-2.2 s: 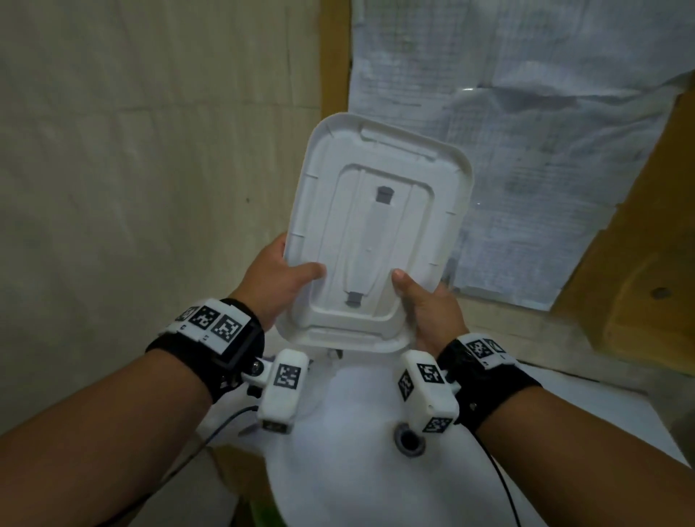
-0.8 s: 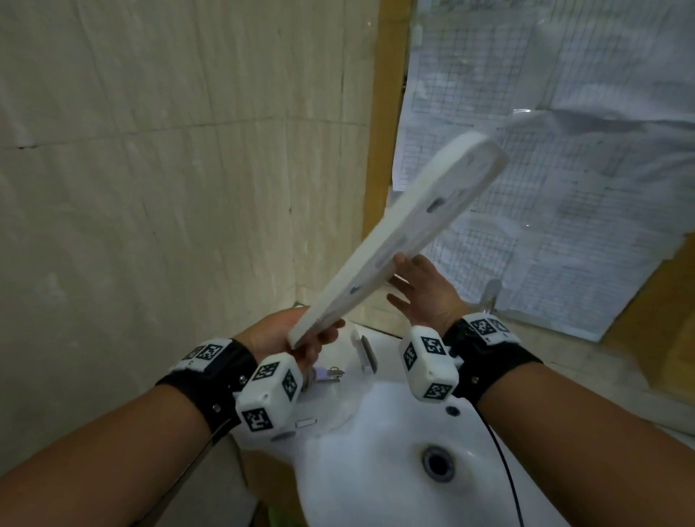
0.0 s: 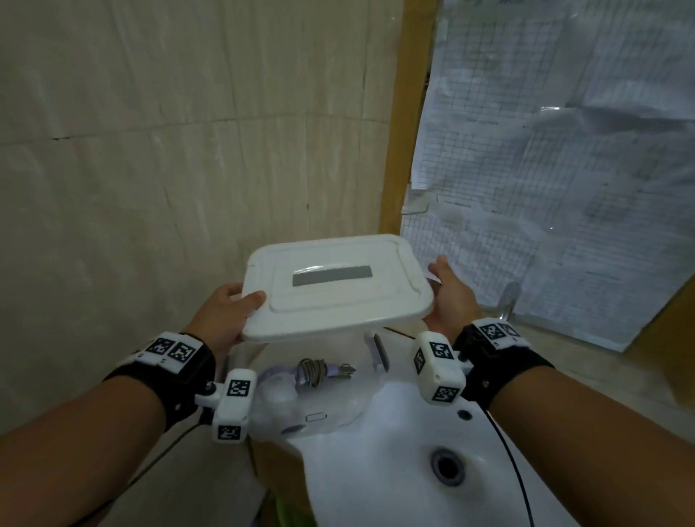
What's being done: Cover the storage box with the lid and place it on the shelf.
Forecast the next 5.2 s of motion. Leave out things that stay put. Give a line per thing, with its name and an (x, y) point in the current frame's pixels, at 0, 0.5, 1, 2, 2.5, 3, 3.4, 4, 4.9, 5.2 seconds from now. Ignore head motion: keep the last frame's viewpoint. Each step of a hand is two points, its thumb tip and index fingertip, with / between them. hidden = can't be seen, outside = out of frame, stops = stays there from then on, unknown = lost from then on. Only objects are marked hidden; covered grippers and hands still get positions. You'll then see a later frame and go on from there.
white plastic lid with gray handle: (335, 283) (323, 307) (312, 337) (307, 356) (306, 358) (307, 358) (306, 357) (307, 358) (305, 350) (305, 351)
left hand: (262, 288)/(253, 286) (243, 303)/(245, 313) (239, 340)/(233, 340) (244, 361)/(232, 362) (242, 362)/(237, 340) (243, 362)/(237, 342) (243, 364)/(227, 336) (246, 361)/(233, 331) (351, 368)/(344, 332) (351, 369)/(344, 332)
right hand: (434, 259)/(412, 273) (396, 304)/(390, 290) (378, 333)/(381, 324) (373, 349)/(375, 336) (372, 350)/(371, 333) (369, 347)/(371, 332) (367, 348)/(371, 332) (367, 349)/(370, 331) (362, 358)/(373, 369) (363, 357)/(381, 353)

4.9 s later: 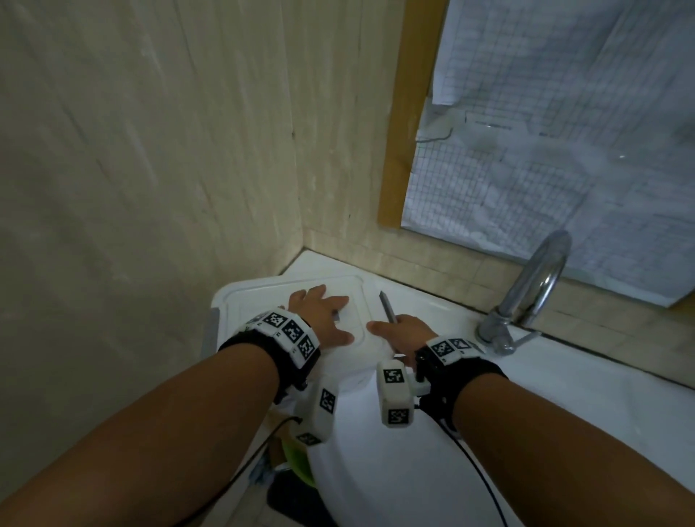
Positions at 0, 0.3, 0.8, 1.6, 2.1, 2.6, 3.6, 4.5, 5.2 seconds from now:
white plastic lid with gray handle: (299, 315) (298, 317) (296, 317) (296, 326) (298, 331) (276, 353) hidden hidden hidden
clear plastic storage box: (320, 367) (320, 367) (320, 367) (308, 380) (315, 388) (305, 416) hidden hidden hidden
left hand: (354, 336)/(344, 292) (353, 337)/(344, 292) (352, 336)/(343, 293) (208, 331)/(219, 348) (223, 355)/(238, 360) (167, 416)/(177, 410) unknown
right hand: (366, 323)/(379, 334) (367, 323)/(388, 316) (370, 322)/(386, 314) (376, 317)/(378, 338) (379, 328)/(381, 333) (374, 329)/(367, 327) unknown

